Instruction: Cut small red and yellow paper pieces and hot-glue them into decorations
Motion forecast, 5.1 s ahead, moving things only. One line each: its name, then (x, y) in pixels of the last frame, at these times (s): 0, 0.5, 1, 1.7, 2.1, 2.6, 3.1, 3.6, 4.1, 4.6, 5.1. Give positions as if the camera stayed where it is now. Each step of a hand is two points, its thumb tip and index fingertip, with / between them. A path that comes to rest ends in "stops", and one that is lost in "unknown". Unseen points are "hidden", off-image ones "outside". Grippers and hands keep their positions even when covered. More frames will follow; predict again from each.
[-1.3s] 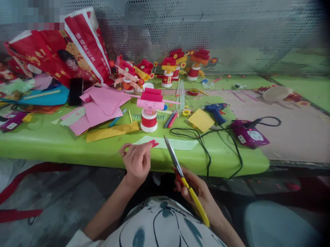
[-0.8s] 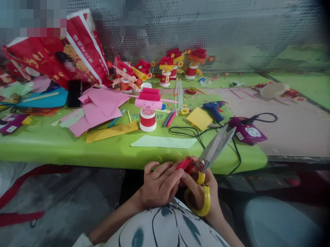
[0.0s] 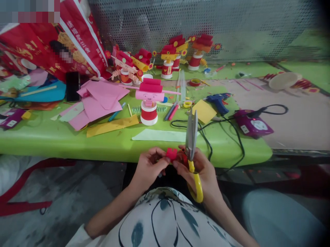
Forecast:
scissors with yellow and red handles: (190, 153) (187, 149) (181, 162) (179, 157) (179, 156) (179, 157) (179, 157) (179, 158) (180, 160) (179, 161) (179, 163)
small red paper piece: (172, 154) (167, 152) (157, 137) (164, 136) (165, 137) (165, 136) (165, 137) (165, 138) (164, 139) (163, 140) (162, 140)
left hand: (172, 157)/(167, 160) (168, 155)/(163, 160) (160, 141)/(161, 146) (169, 141)/(170, 145) (169, 141)/(171, 146) (170, 141)/(172, 146) (169, 141)/(171, 146) (168, 142)/(169, 145) (167, 142)/(169, 147) (165, 143)/(167, 149) (163, 143)/(163, 148)
right hand: (170, 164)/(178, 149) (169, 161)/(177, 145) (178, 177)/(172, 161) (175, 169)/(168, 154) (175, 168)/(168, 153) (174, 168)/(168, 154) (175, 168)/(168, 156) (177, 169)/(170, 160) (178, 172)/(171, 162) (178, 174)/(172, 165) (179, 175)/(172, 167)

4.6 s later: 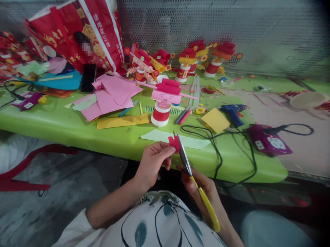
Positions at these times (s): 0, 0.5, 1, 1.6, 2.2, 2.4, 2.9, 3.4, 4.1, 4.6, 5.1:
small red paper piece: (174, 143) (173, 143) (172, 142) (171, 141) (172, 143) (173, 144) (173, 145) (171, 147) stops
left hand: (177, 146)/(177, 152) (174, 146)/(173, 151) (177, 147)/(172, 148) (175, 144)/(172, 151) (175, 146)/(171, 152) (177, 148)/(172, 153) (178, 148)/(172, 153) (176, 152)/(169, 153) (173, 151)/(167, 153) stops
right hand: (186, 180)/(177, 169) (187, 181)/(178, 172) (184, 183)/(177, 172) (183, 182)/(176, 171) (186, 185)/(176, 172) (185, 183)/(175, 171) (184, 179)/(175, 170) (186, 183)/(175, 174) (186, 184)/(175, 176) (185, 185)/(174, 176) (185, 183)/(174, 172)

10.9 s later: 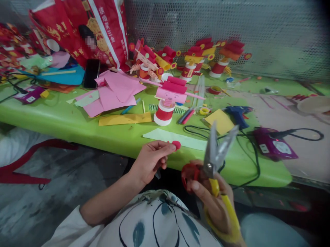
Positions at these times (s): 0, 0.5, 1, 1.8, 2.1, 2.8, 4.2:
scissors with yellow and red handles: (210, 168) (217, 150) (209, 151) (199, 150) (204, 148) stops
small red paper piece: (176, 145) (184, 159) (178, 152) (180, 158) (179, 154) (178, 155) (171, 144)
left hand: (178, 146)/(174, 150) (181, 160)/(181, 158) (180, 152)/(175, 155) (180, 157)/(174, 158) (179, 154)/(174, 156) (179, 158)/(175, 159) (173, 143)/(167, 147)
right hand: (189, 176)/(190, 163) (190, 158)/(197, 147) (186, 160)/(190, 147) (178, 162)/(183, 148) (179, 158)/(187, 146) (179, 158)/(188, 143) (182, 156)/(187, 143)

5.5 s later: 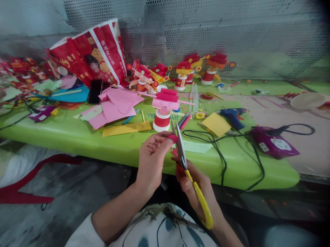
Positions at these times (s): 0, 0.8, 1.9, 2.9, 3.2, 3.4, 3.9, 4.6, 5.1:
scissors with yellow and red handles: (184, 162) (186, 166) (188, 169) (188, 169) (188, 170) (188, 169) (187, 170) (213, 152) (203, 158)
small red paper piece: (173, 139) (172, 141) (173, 146) (172, 146) (172, 146) (172, 146) (172, 146) (174, 153) (185, 174)
left hand: (174, 137)/(171, 142) (174, 140)/(172, 145) (174, 145)/(171, 148) (174, 145)/(169, 148) (174, 145)/(170, 147) (174, 145)/(169, 148) (173, 145)/(169, 148) (182, 165)/(178, 165) (188, 175)/(183, 177)
right hand: (182, 177)/(172, 163) (181, 180)/(174, 165) (188, 187)/(178, 169) (187, 187)/(178, 174) (187, 186)/(181, 182) (187, 186)/(180, 180) (188, 187)/(177, 173) (189, 163)/(194, 150) (188, 173)/(188, 154)

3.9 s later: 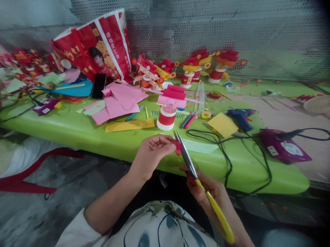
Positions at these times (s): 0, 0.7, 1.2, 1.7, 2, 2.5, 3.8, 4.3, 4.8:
scissors with yellow and red handles: (192, 170) (222, 154) (211, 160) (240, 150) (237, 153) (233, 151) (235, 160) (209, 176) (205, 174)
small red paper piece: (177, 145) (180, 153) (190, 175) (199, 159) (197, 152) (193, 149) (188, 151) (193, 154) (190, 152)
left hand: (179, 144)/(174, 147) (188, 165)/(184, 166) (193, 177)/(188, 178) (202, 175)/(194, 156) (202, 159)/(198, 156) (195, 150)/(192, 155) (191, 148)/(186, 152) (196, 155)/(191, 155) (194, 153)/(188, 154)
right hand: (193, 188)/(180, 172) (196, 164)/(200, 150) (194, 174)/(194, 154) (202, 155)/(214, 144) (204, 150)/(213, 143) (203, 149)/(210, 142) (225, 171)/(213, 153) (216, 200)/(192, 177) (208, 194)/(192, 176)

